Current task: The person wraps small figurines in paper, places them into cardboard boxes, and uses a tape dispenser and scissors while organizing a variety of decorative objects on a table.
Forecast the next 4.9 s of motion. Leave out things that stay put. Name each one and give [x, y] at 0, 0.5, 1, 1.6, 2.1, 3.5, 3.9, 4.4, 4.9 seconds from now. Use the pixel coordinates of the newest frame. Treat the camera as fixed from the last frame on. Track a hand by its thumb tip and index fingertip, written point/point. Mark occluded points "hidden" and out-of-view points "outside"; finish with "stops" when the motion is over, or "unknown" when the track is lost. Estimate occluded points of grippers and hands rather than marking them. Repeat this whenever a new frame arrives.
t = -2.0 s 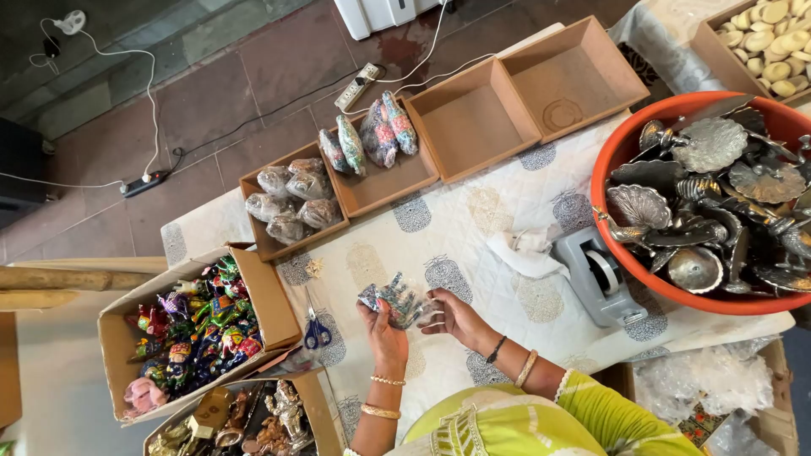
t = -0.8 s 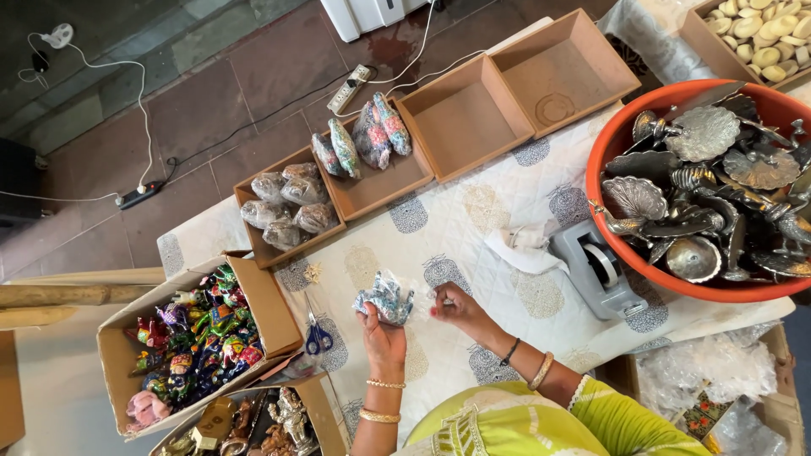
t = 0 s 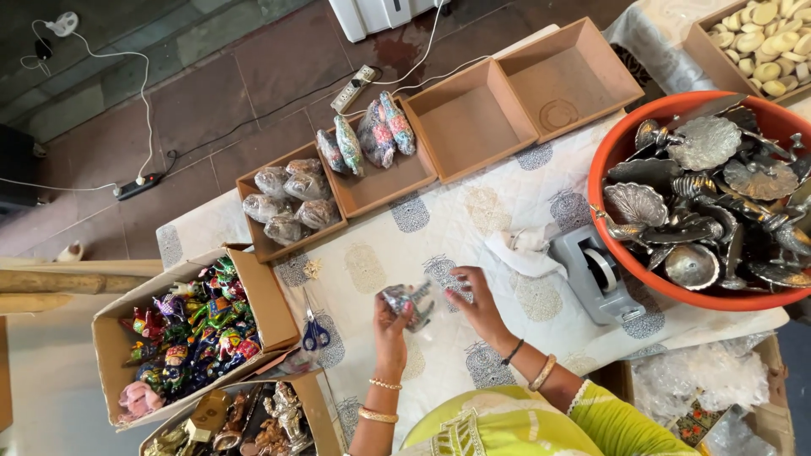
teal figurine in clear plastic bag: [407, 304] [430, 297] [433, 298] [436, 293] [437, 292] [425, 293] [431, 293] [430, 292] [431, 286]
left hand: [411, 306]/[401, 291] [438, 312]/[425, 284] [429, 302]/[419, 287] [402, 301]/[393, 291] [420, 304]/[418, 289] [420, 318]/[406, 298] [424, 336]/[434, 329] [420, 315]/[428, 297] [433, 309]/[428, 289]
right hand: [445, 293]/[450, 273] [434, 303]/[427, 285] [440, 305]/[439, 288] [440, 279]/[445, 276] [439, 278]/[451, 253] [430, 298]/[432, 292] [445, 266]/[444, 272] [440, 323]/[417, 270] [452, 265]/[444, 258]

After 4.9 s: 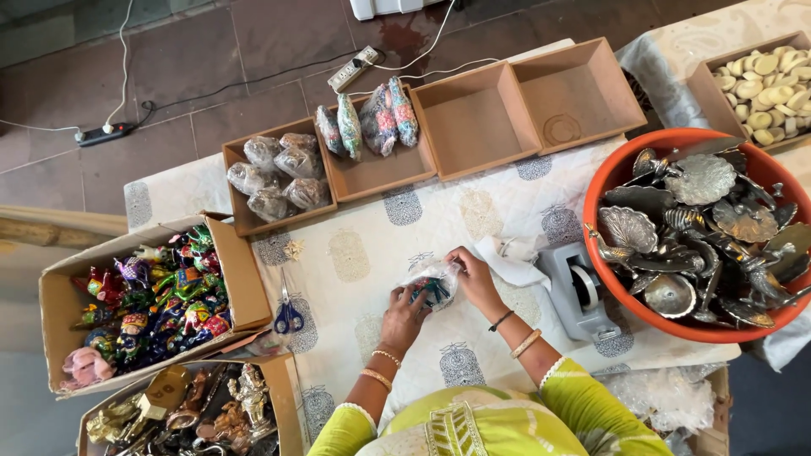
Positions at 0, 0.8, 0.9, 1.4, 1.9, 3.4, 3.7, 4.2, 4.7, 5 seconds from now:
teal figurine in clear plastic bag: [431, 288] [425, 286] [423, 286] [425, 288] [415, 297] [421, 302] [419, 301] [419, 300] [419, 299] [426, 298]
left hand: [429, 311]/[426, 291] [415, 314]/[407, 294] [408, 308]/[408, 297] [402, 302]/[396, 301] [395, 294]/[391, 276] [417, 313]/[412, 303] [416, 310]/[407, 299] [416, 305]/[405, 294] stops
right hand: [455, 269]/[448, 261] [418, 329]/[419, 306] [419, 333]/[419, 306] [430, 318]/[422, 304] [427, 322]/[407, 287] [429, 317]/[411, 284] [429, 319]/[412, 283] [428, 319]/[412, 284] [422, 311]/[416, 282] [426, 299]/[417, 274]

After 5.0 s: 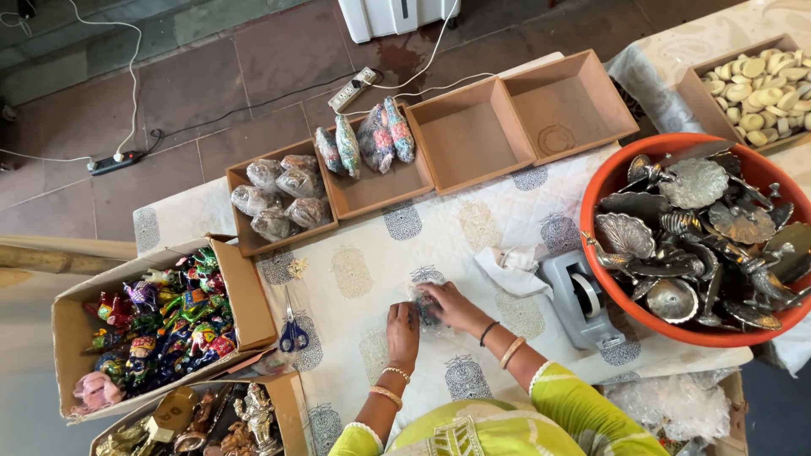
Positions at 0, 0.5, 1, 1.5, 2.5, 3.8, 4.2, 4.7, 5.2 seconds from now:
teal figurine in clear plastic bag: [428, 310] [434, 312] [431, 315] [425, 317] [440, 313] [441, 315] [438, 314] [441, 317] [444, 315]
left hand: [413, 314]/[412, 306] [427, 314]/[420, 299] [428, 316]/[421, 303] [425, 318]/[410, 304] [426, 319]/[429, 305] [428, 324]/[433, 304] [435, 313]/[424, 294] [426, 315]/[431, 308] [429, 320]/[433, 308]
right hand: [428, 312]/[418, 287] [415, 291]/[399, 282] [422, 300]/[418, 297] [433, 317]/[422, 306] [442, 298]/[437, 286] [443, 302]/[432, 293] [438, 300]/[435, 293] [450, 308]/[437, 297] [448, 305]/[443, 296]

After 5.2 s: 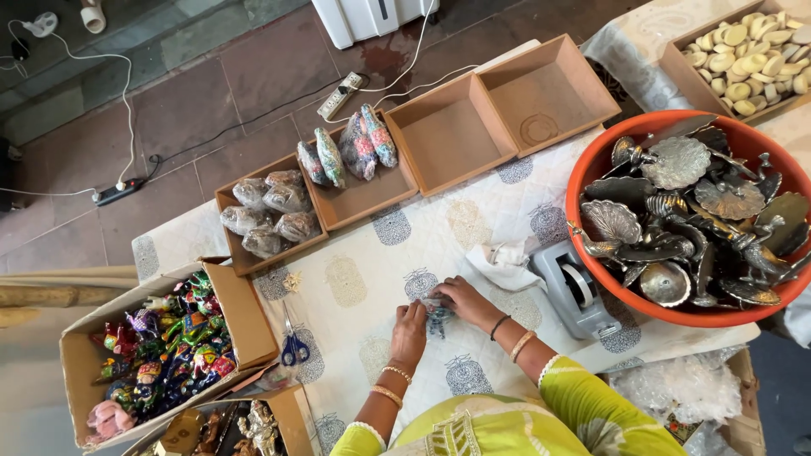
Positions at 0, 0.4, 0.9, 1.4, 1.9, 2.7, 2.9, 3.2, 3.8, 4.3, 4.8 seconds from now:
teal figurine in clear plastic bag: [436, 314] [435, 318] [435, 317] [439, 312] [439, 313] [434, 314] [434, 313] [435, 311] [437, 315] [428, 307] [413, 301]
left hand: [421, 320]/[424, 308] [420, 321]/[422, 293] [421, 321]/[427, 302] [419, 321]/[430, 302] [419, 323]/[428, 302] [417, 323]/[423, 297] [416, 323]/[425, 299] [416, 325]/[425, 298] [416, 322]/[431, 292] [411, 323]/[424, 294] [394, 310]/[405, 283]
right hand: [439, 303]/[433, 295] [444, 303]/[434, 295] [453, 328]/[436, 306] [448, 296]/[443, 292] [441, 297]/[438, 296] [442, 300]/[429, 292] [442, 297]/[434, 294] [437, 296]/[436, 295] [444, 318]/[438, 297] [495, 309]/[486, 301] [600, 321]/[600, 313]

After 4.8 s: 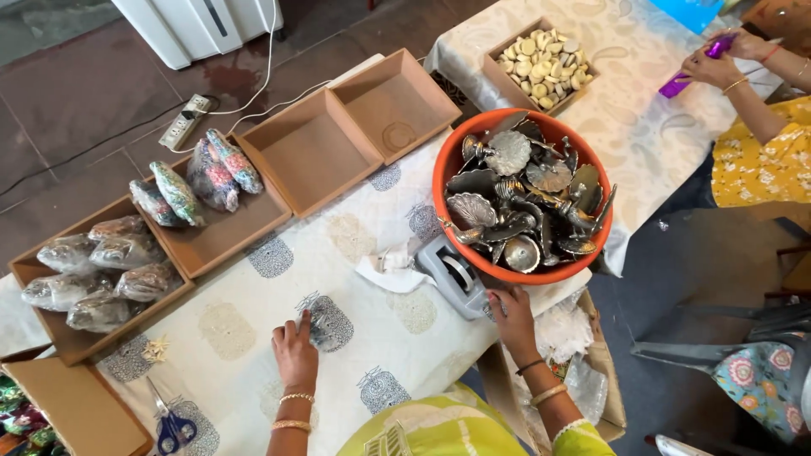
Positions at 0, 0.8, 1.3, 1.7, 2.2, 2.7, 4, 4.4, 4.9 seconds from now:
teal figurine in clear plastic bag: [318, 327] [321, 328] [325, 331] [324, 329] [324, 330] [325, 328] [332, 318] [331, 320] [323, 325]
strip of clear tape: hidden [489, 294] [496, 303] [498, 303] [502, 302] hidden [327, 300] [328, 301] hidden
right hand: [490, 297]/[489, 291] [497, 308]/[501, 298] [503, 307]/[500, 307] [506, 307]/[501, 308] [507, 306]/[503, 307] [456, 349]/[461, 344] [329, 307]/[327, 300] [332, 307]/[329, 298] [324, 298]/[314, 293]

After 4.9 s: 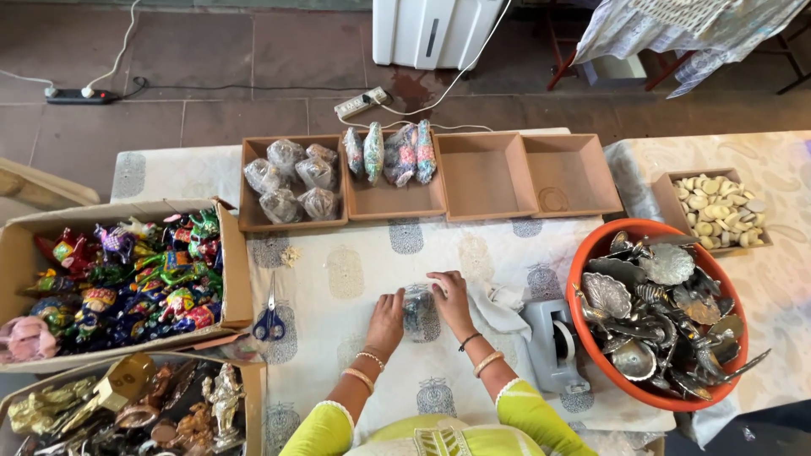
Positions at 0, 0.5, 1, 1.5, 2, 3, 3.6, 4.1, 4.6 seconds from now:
teal figurine in clear plastic bag: [417, 309] [405, 314] [400, 314] [400, 315] [398, 318] [396, 317] [392, 315] [390, 315] [401, 318]
left hand: [399, 315]/[402, 290] [394, 319]/[393, 298] [393, 307]/[384, 293] [385, 312]/[386, 306] [386, 331]/[389, 320] [384, 320]/[386, 310] [395, 345]/[391, 326] [381, 316]/[384, 306] [379, 326]/[386, 305]
right hand: [430, 288]/[423, 280] [409, 311]/[401, 297] [402, 302]/[394, 292] [403, 306]/[391, 298] [398, 309]/[390, 303] [398, 312]/[392, 306] [389, 311]/[390, 308] [388, 310]/[393, 301] [438, 321]/[441, 312]

